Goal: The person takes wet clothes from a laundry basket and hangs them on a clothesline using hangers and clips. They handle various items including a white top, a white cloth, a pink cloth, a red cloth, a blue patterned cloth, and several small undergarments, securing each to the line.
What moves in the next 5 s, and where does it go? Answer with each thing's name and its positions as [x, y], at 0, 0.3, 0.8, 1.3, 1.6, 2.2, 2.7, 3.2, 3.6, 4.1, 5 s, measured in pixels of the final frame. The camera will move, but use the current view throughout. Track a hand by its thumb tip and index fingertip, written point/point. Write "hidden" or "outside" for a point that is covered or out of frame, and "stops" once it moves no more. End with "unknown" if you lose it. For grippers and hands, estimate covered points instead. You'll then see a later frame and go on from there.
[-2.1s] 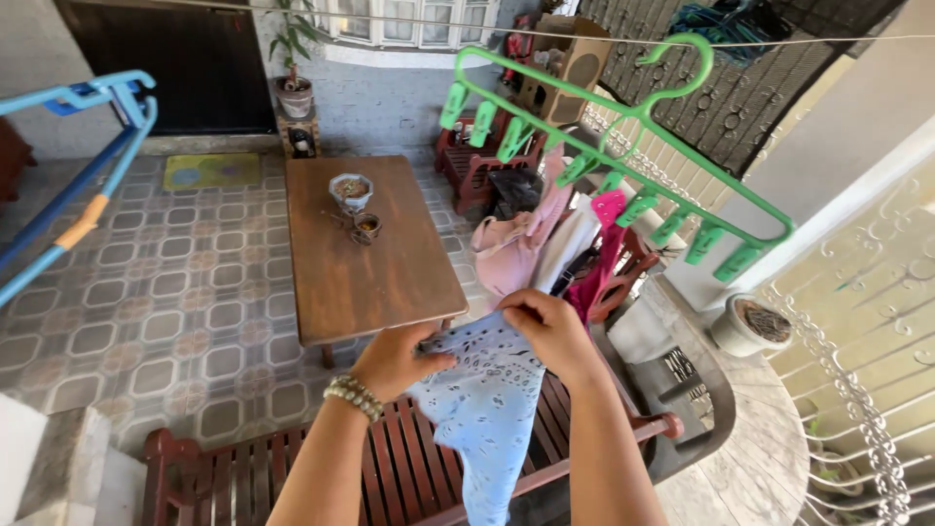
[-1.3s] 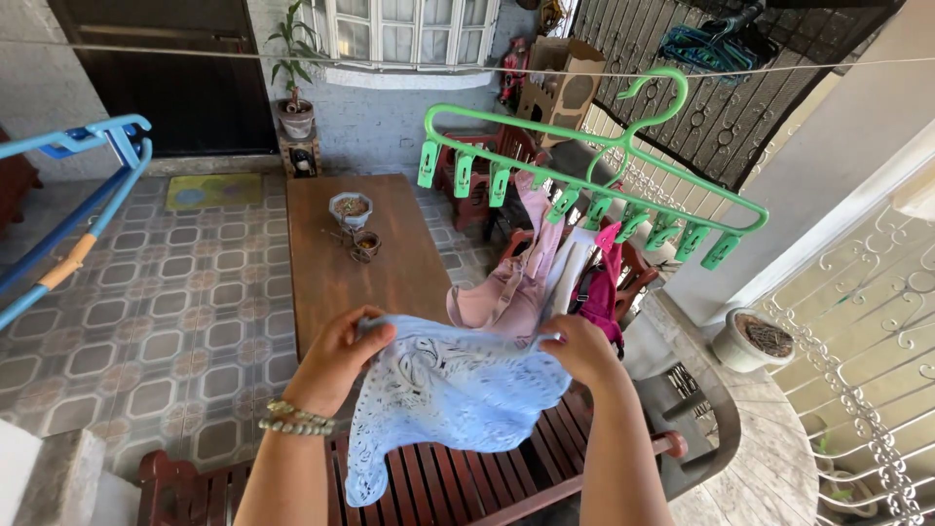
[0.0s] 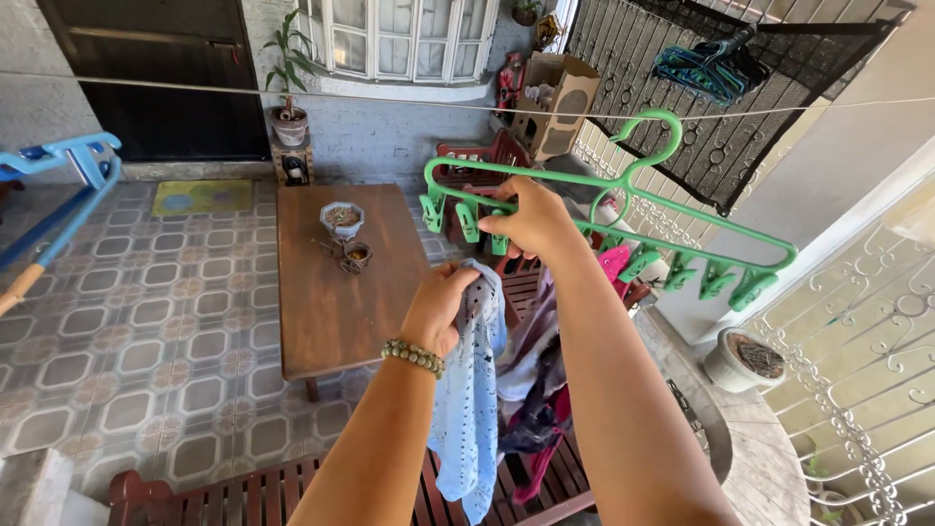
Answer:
light blue lace underwear: [470, 387] [470, 378] [463, 372] [499, 309] stops
green clip hanger: [609, 207] [599, 205] [590, 207] [621, 194] stops
light pink lace-trimmed underwear: hidden hidden hidden hidden hidden outside outside outside outside outside [231, 475]
left hand: [478, 269]/[479, 271] [471, 258]/[473, 265] [465, 236]/[469, 232] [426, 340]/[405, 306] [309, 479]/[291, 462] outside outside outside outside outside outside
right hand: [492, 226]/[504, 204] [480, 230]/[489, 224] [472, 231]/[477, 223] [469, 257]/[490, 208] [291, 429]/[271, 404] outside outside outside outside outside [317, 384]/[305, 371]

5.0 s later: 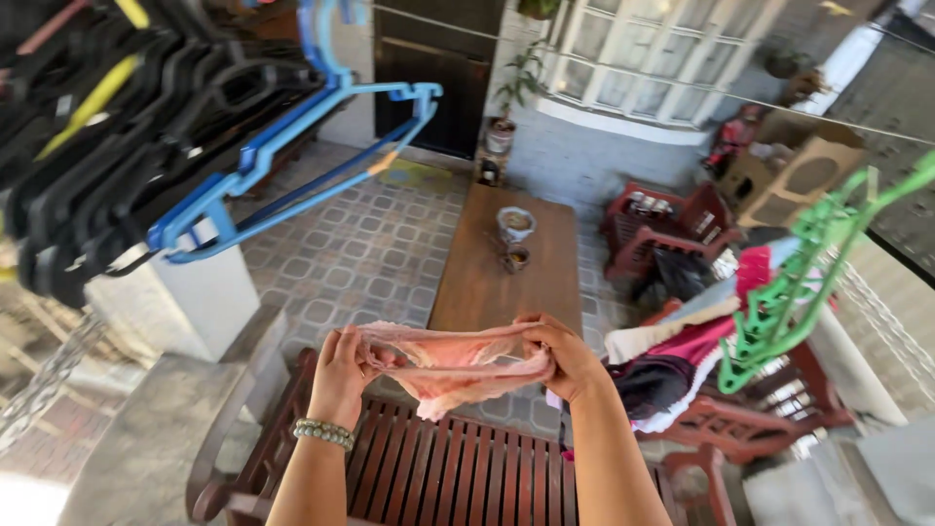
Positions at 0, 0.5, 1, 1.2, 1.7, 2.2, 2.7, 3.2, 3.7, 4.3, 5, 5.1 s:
green clip hanger: [811, 270] [811, 270] [811, 270] [811, 270] [811, 270] [811, 270] outside [911, 293] [893, 292] [850, 287] stops
light pink lace-trimmed underwear: [453, 365] [543, 395] [513, 358] [537, 395] [571, 407] [645, 448] [682, 433] [700, 454] [733, 476] [760, 421] stops
left hand: [345, 322]/[358, 347] [505, 349]/[503, 303] [522, 314]/[494, 269] [540, 331]/[506, 315] [593, 365]/[604, 345] [661, 409]/[671, 403] [768, 397]/[761, 383] [805, 405]/[798, 396] [831, 408]/[826, 399] [621, 428]/[622, 407] [308, 524]/[312, 506] outside
right hand: [527, 332]/[519, 320] [605, 323]/[613, 302] [540, 382]/[539, 384] [585, 367]/[576, 364] [633, 366]/[633, 362] [740, 404]/[760, 421] [866, 393]/[895, 390] [904, 400]/outside [926, 421]/[915, 419] [667, 452]/[706, 478] [349, 502]/[348, 496] outside

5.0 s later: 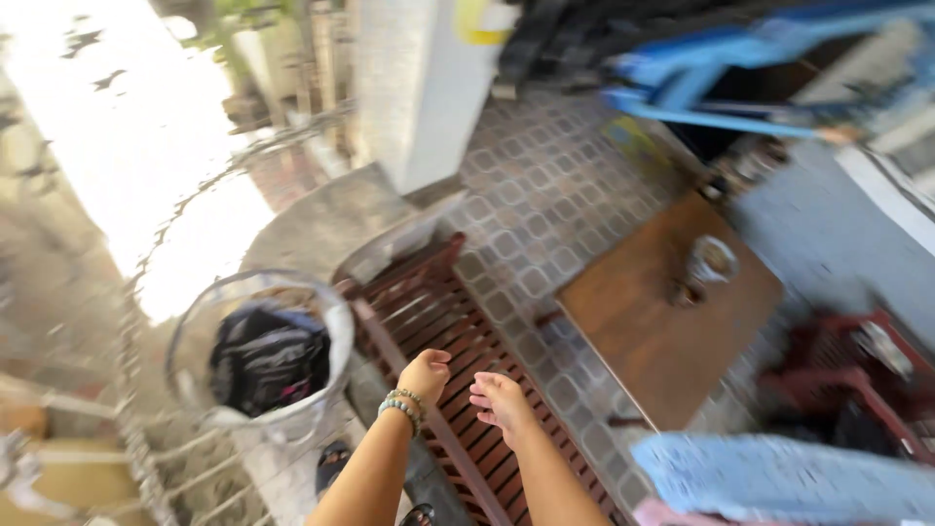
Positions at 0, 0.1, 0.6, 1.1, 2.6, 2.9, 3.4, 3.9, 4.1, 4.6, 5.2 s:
black and beige underwear: hidden hidden hidden hidden [487, 296] [556, 312] [656, 365] [681, 382] [682, 395] [690, 398] [671, 419]
left hand: [439, 373]/[445, 361] [388, 378]/[392, 364] [254, 379]/[248, 365] [265, 360]/[263, 350] [476, 280]/[461, 275] [580, 294]/[589, 276] [734, 371]/[737, 370] [751, 383]/[796, 330] [806, 392]/[814, 299] [856, 437]/[874, 396] [759, 447]/[786, 442]
right hand: [482, 385]/[477, 377] [439, 377]/[434, 372] [319, 353]/[317, 352] [299, 321]/[304, 326] [528, 289]/[517, 276] [733, 327]/[722, 311] outside/[921, 456] outside/[921, 518] [915, 512]/[910, 512] [884, 495]/[879, 485] outside

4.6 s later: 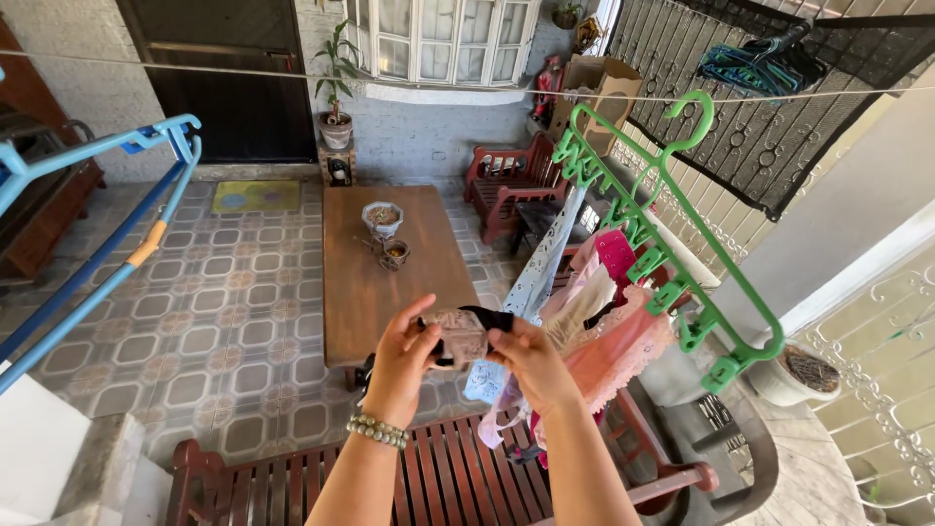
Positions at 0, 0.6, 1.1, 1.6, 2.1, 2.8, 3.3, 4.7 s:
black and beige underwear: [459, 336] [467, 359] outside stops
left hand: [442, 325]/[431, 294] [439, 373]/[450, 349] [512, 397]/[512, 402] [441, 384]/[442, 374] outside outside outside outside
right hand: [485, 331]/[482, 326] [546, 302]/[543, 302] [527, 300]/[507, 296] [472, 347]/[453, 348] outside outside outside outside

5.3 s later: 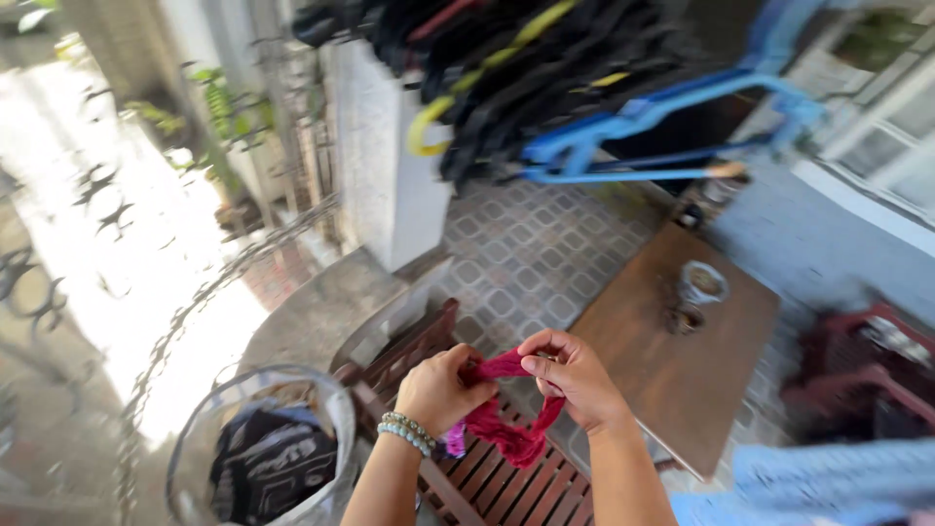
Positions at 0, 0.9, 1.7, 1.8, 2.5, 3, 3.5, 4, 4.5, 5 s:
red lace underwear: [511, 409] [706, 418] outside outside outside outside outside outside stops
pink and black floral underwear: [454, 435] [642, 446] [658, 430] [712, 504] outside outside outside outside outside outside
left hand: [489, 392]/[474, 369] [685, 349]/[661, 370] [801, 512]/[797, 487] outside/[841, 491] outside outside outside outside outside outside
right hand: [528, 365]/[528, 354] [844, 481]/[850, 475] [853, 501]/[879, 508] [860, 516]/[888, 521] outside outside outside outside outside outside

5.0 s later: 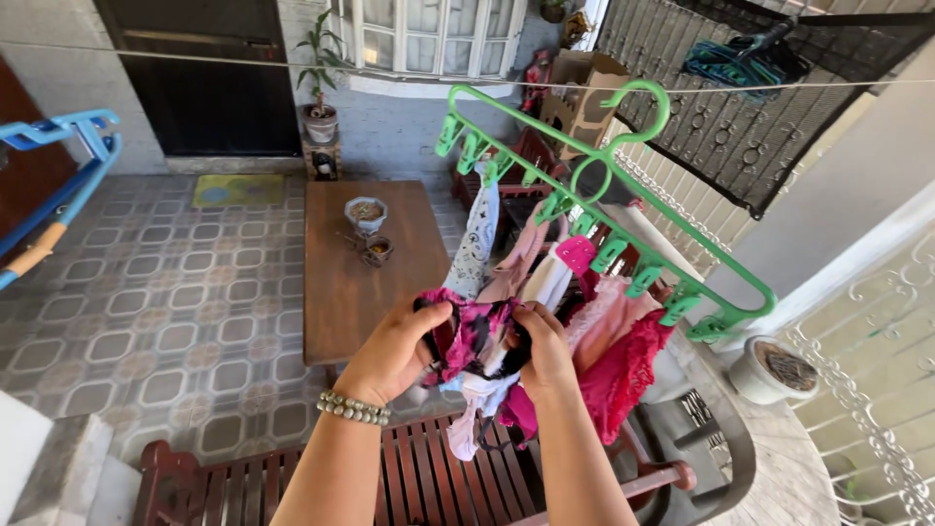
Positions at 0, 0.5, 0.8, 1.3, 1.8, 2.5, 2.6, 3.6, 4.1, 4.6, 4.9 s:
green clip hanger: [592, 178] [592, 178] [592, 178] [592, 178] [583, 190] [569, 193] [571, 194] [493, 142] hidden hidden hidden
pink and black floral underwear: [470, 336] [391, 327] [359, 323] [393, 298] [393, 257] [433, 285] [431, 286] [419, 236] hidden hidden hidden
left hand: [456, 310]/[453, 308] [357, 275]/[362, 282] [331, 291]/[336, 296] [409, 291]/[388, 258] [405, 231]/[402, 232] [434, 234]/[434, 237] [435, 235]/[434, 237] [255, 425]/[259, 426] outside outside outside
right hand: [518, 307]/[519, 317] [444, 301]/[428, 295] [420, 309]/[418, 305] [404, 277]/[406, 276] [452, 172]/[487, 139] [425, 202]/[449, 202] [425, 202]/[449, 201] [292, 336]/[286, 330] outside outside outside

